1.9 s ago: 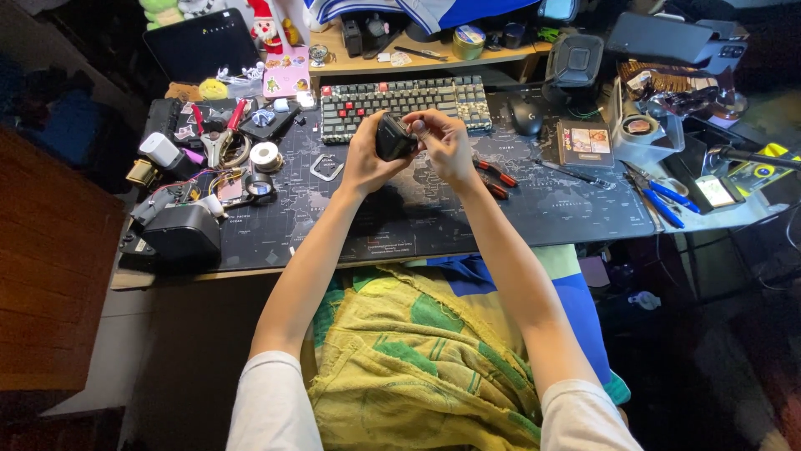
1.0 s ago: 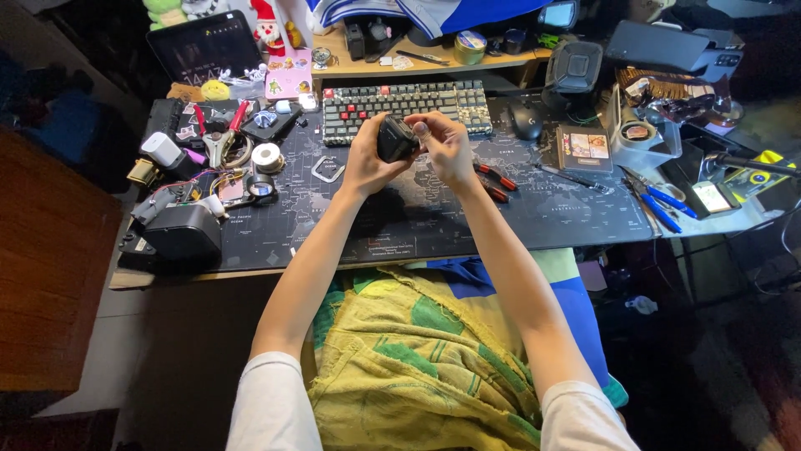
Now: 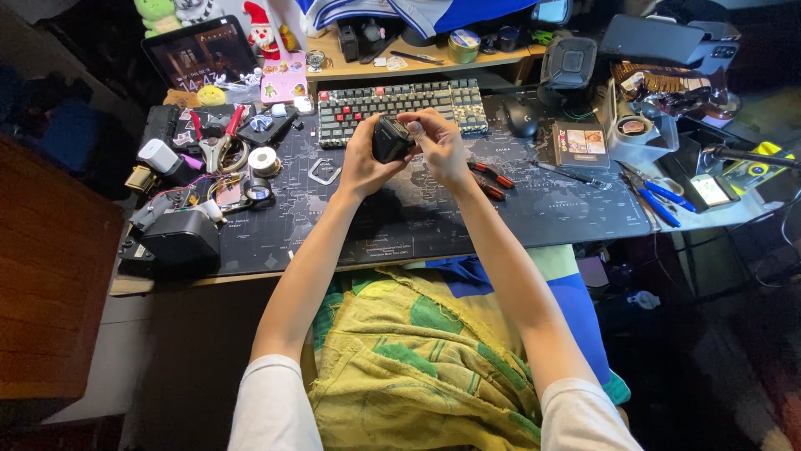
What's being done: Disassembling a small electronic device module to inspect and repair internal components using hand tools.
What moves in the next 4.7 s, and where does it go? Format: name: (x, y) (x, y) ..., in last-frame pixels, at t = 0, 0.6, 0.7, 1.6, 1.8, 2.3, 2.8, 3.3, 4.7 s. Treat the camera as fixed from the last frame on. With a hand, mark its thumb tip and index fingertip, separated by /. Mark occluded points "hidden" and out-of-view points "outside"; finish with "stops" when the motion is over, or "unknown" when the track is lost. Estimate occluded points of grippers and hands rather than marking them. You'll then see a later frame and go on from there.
left hand: (409, 160)/(388, 115) (410, 158)/(388, 115) (411, 158)/(389, 115) (412, 157)/(388, 115) (408, 157)/(386, 114) (409, 156)/(387, 115) (408, 156)/(387, 115) (406, 156)/(386, 114) (397, 141)/(374, 105)

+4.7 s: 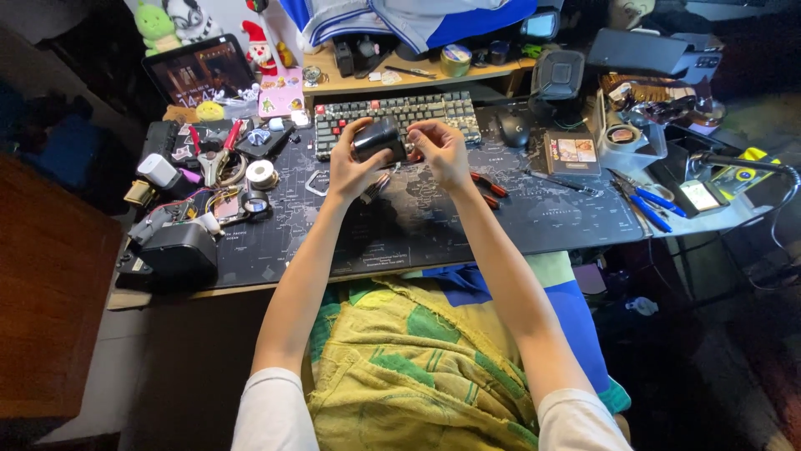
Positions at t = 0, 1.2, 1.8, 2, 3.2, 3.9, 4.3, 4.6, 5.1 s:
left hand: (393, 153)/(370, 119) (387, 147)/(378, 133) (388, 149)/(381, 136) stops
right hand: (408, 130)/(407, 129) (406, 138)/(399, 149) (405, 139)/(400, 151) (405, 141)/(401, 150) (409, 142)/(404, 149) (408, 143)/(405, 148) (409, 139)/(406, 152) (409, 141)/(405, 149) (408, 143)/(406, 146)

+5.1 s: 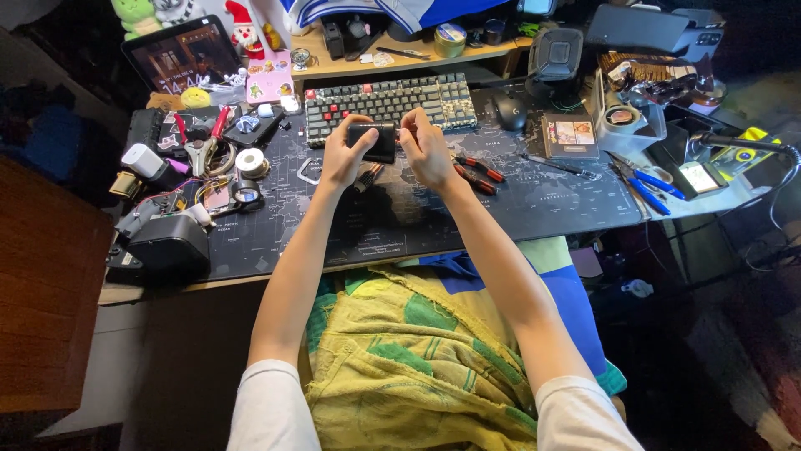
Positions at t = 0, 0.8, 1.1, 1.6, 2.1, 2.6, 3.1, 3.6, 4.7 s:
small black boxy device: (373, 142) (373, 142) (372, 141) (367, 138) (367, 136) (388, 136) (409, 158) stops
small metal screwdriver bit: hidden hidden hidden (397, 137) (402, 134) (398, 134) (394, 134) (390, 134) (432, 104)
left hand: (382, 133)/(377, 124) (382, 133)/(377, 123) (380, 132)/(376, 123) (376, 128)/(373, 121) (376, 127)/(370, 118) (395, 156)/(380, 117) (414, 188)/(403, 138) (390, 134)/(390, 132) (325, 171)/(313, 170)
right hand: (404, 129)/(402, 131) (404, 125)/(400, 136) (403, 127)/(400, 134) (408, 125)/(403, 131) (412, 120)/(407, 128) (434, 105)/(426, 116) (412, 114)/(409, 124) (393, 131)/(393, 134) (428, 103)/(432, 108)

